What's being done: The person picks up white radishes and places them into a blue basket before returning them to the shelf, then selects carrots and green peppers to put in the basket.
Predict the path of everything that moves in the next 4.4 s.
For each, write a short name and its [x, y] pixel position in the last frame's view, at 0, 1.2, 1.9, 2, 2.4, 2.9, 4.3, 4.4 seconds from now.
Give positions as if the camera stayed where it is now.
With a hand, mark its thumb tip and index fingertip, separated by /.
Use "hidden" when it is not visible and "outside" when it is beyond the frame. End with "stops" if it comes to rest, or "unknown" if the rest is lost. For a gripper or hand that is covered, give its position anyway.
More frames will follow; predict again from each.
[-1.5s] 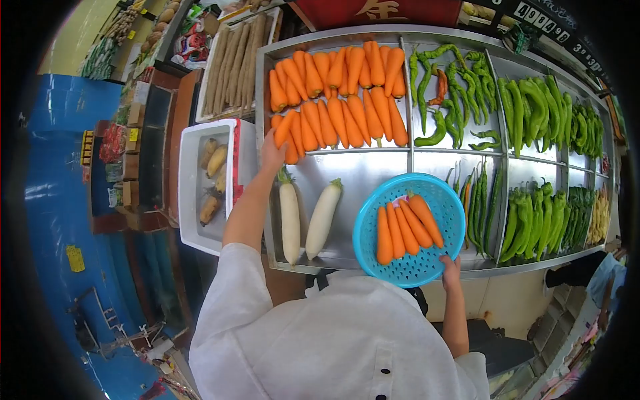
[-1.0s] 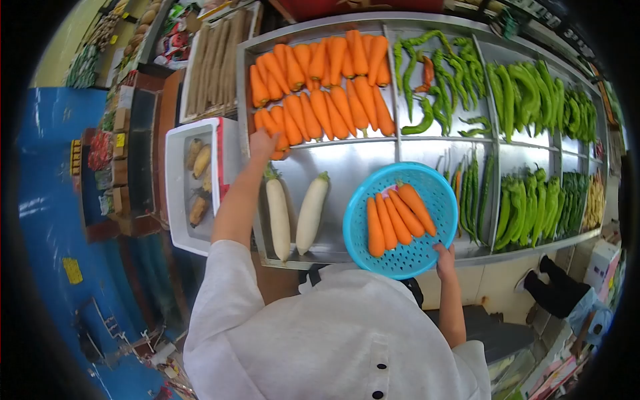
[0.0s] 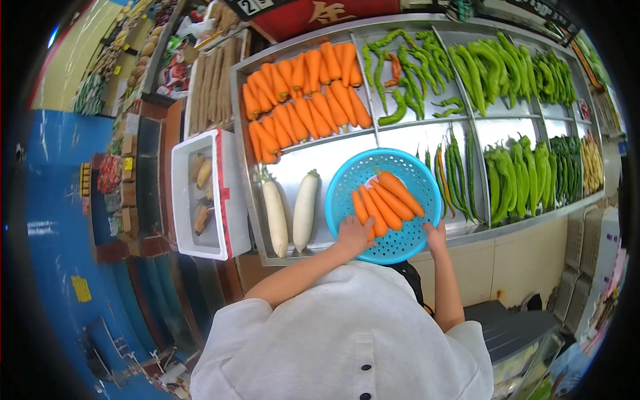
blue plastic basket: [383, 206] [387, 202] [384, 203] [383, 204] [383, 204] [390, 212] [374, 213] [368, 213]
orange carrot: [361, 213] [277, 124] stops
orange carrot: [374, 212] [374, 212] [371, 205] [371, 206] [370, 207] [311, 167] [298, 121] [298, 121]
orange carrot: [386, 209] [386, 209] [386, 209] [386, 209] [386, 209] [386, 209] [371, 214] [367, 213]
left hand: [374, 242]/[371, 218] [288, 136]/[284, 126] [376, 231]/[375, 209] [380, 234]/[375, 211] [380, 230]/[375, 216] [309, 186]/[311, 177] [370, 253]/[379, 235] [371, 252]/[377, 238]
right hand: [425, 226]/[425, 216] [425, 224]/[426, 215] [423, 226]/[425, 213] [423, 227]/[425, 214] [418, 233]/[423, 221] [413, 246]/[418, 236] [396, 251]/[402, 244] [390, 252]/[395, 246]

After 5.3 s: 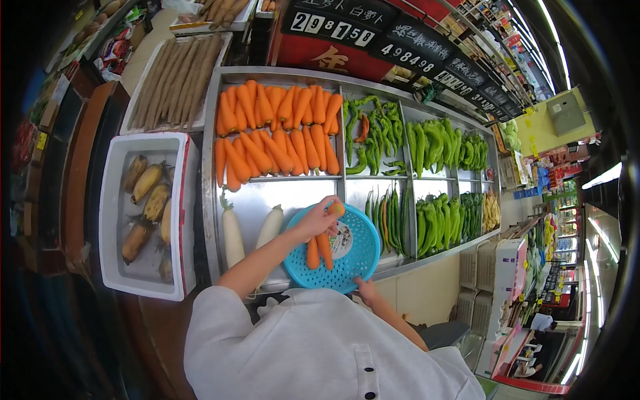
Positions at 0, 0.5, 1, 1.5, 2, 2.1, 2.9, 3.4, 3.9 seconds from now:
blue plastic basket: [332, 248] [330, 248] [330, 248] [331, 248] [329, 249] [330, 248] [346, 243] [361, 260] [376, 272]
orange carrot: [334, 214] [332, 236] [333, 237] [339, 241] [303, 153] [302, 147] [296, 149] stops
thick orange carrot: [325, 249] [325, 249] [325, 249] [325, 249] [325, 249] [325, 249] [325, 249] [325, 249] [353, 259]
left hand: [338, 215]/[340, 204] [342, 251]/[342, 244] [351, 253]/[347, 243] [346, 257]/[346, 249] [317, 171]/[309, 157] [315, 160]/[307, 147] [327, 260]/[328, 244] [323, 282]/[327, 260] [337, 288]/[342, 267]
right hand: [354, 279]/[354, 274] [355, 279]/[354, 273] [355, 279]/[354, 273] [355, 278]/[354, 273] [354, 278]/[353, 272] [354, 277]/[353, 273] [376, 277]/[372, 267] [392, 286]/[392, 281] [368, 275]/[378, 265]

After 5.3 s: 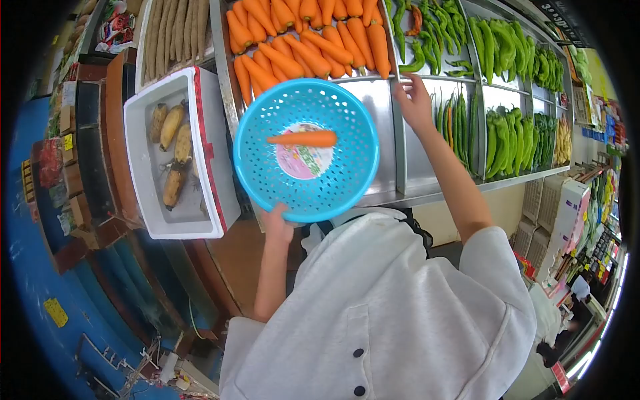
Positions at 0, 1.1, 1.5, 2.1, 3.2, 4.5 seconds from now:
blue plastic basket: [306, 150] [359, 166] [374, 174] [392, 200] [314, 141] [394, 193]
orange carrot: [304, 139] [304, 139] [304, 139] [345, 169] [366, 48] [374, 50]
left hand: [287, 206]/[271, 183] [338, 232]/[316, 204] [361, 242]/[342, 217] [379, 256]/[359, 234] [291, 198]/[282, 176] [369, 244]/[365, 220]
right hand: [399, 84]/[401, 77] [441, 232]/[448, 229] [431, 221]/[431, 216] [400, 223]/[399, 201] [356, 58]/[369, 44] [430, 224]/[426, 204]

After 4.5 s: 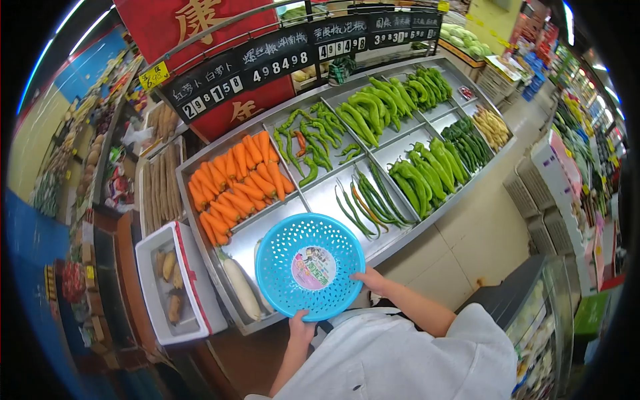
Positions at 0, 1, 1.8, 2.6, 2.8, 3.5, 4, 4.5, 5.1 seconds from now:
blue plastic basket: [310, 267] [318, 274] [301, 257] [303, 252] [302, 257] [300, 252] [312, 237] [330, 233] [332, 233]
bunch of long thin chili peppers: [371, 201] [371, 201] [362, 200] [363, 200] [361, 210] [356, 210] [357, 170] [313, 210] [315, 224]
left hand: [308, 312]/[302, 297] [325, 318]/[316, 307] [319, 296]/[309, 289] [317, 293]/[307, 286] [319, 296]/[309, 292] [315, 292]/[306, 285] [322, 276]/[314, 271] [335, 270]/[326, 265] [335, 270]/[330, 266]
right hand: [352, 277]/[348, 265] [380, 236]/[387, 217] [353, 210]/[365, 185] [364, 219]/[357, 189] [365, 228]/[354, 198] [364, 227]/[359, 197] [366, 190]/[355, 164] [321, 228]/[311, 199] [335, 222]/[330, 220]

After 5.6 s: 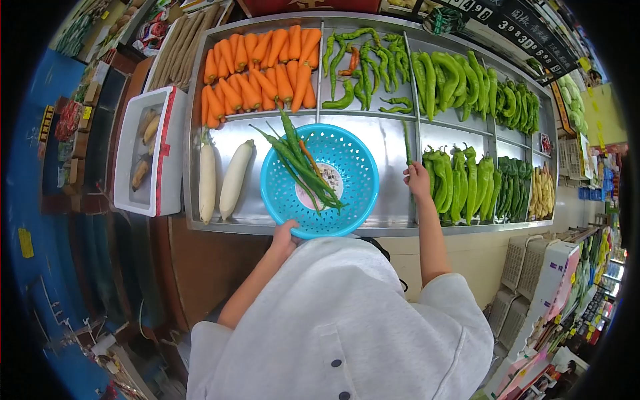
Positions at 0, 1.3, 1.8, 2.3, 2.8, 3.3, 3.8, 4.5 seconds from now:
blue plastic basket: [319, 181] [307, 180] [307, 179] [312, 180] [304, 182] [295, 182] [288, 183] [279, 181]
long thin green chili pepper: [409, 156] [377, 134] [369, 126] stops
long curved green chili pepper: hidden hidden hidden [289, 146] [281, 123] [398, 124] [378, 149] [375, 138]
left hand: [296, 225]/[297, 215] [289, 227]/[288, 214] [286, 225]/[286, 214] [293, 227]/[291, 215] [285, 228]/[280, 215] [281, 231]/[277, 217] [276, 236]/[273, 219] [271, 236]/[267, 217]
right hand: [409, 166]/[406, 164] [363, 139]/[369, 131] [355, 130]/[361, 124] [292, 164]/[299, 159] [284, 145]/[283, 144] [393, 130]/[393, 117] [365, 152]/[363, 146] [355, 145]/[348, 132]

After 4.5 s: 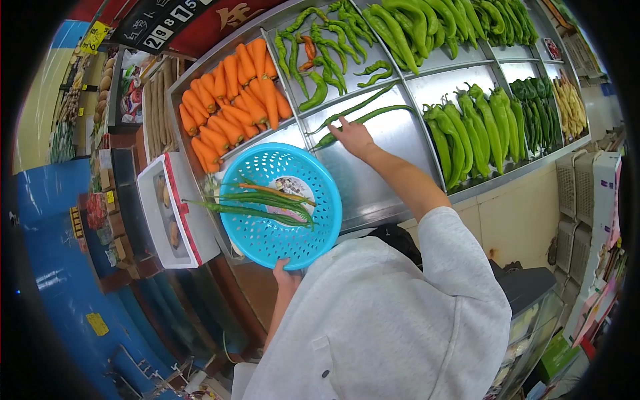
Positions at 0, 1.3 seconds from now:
right hand: [345, 137]/[332, 126] [329, 138]/[330, 122]

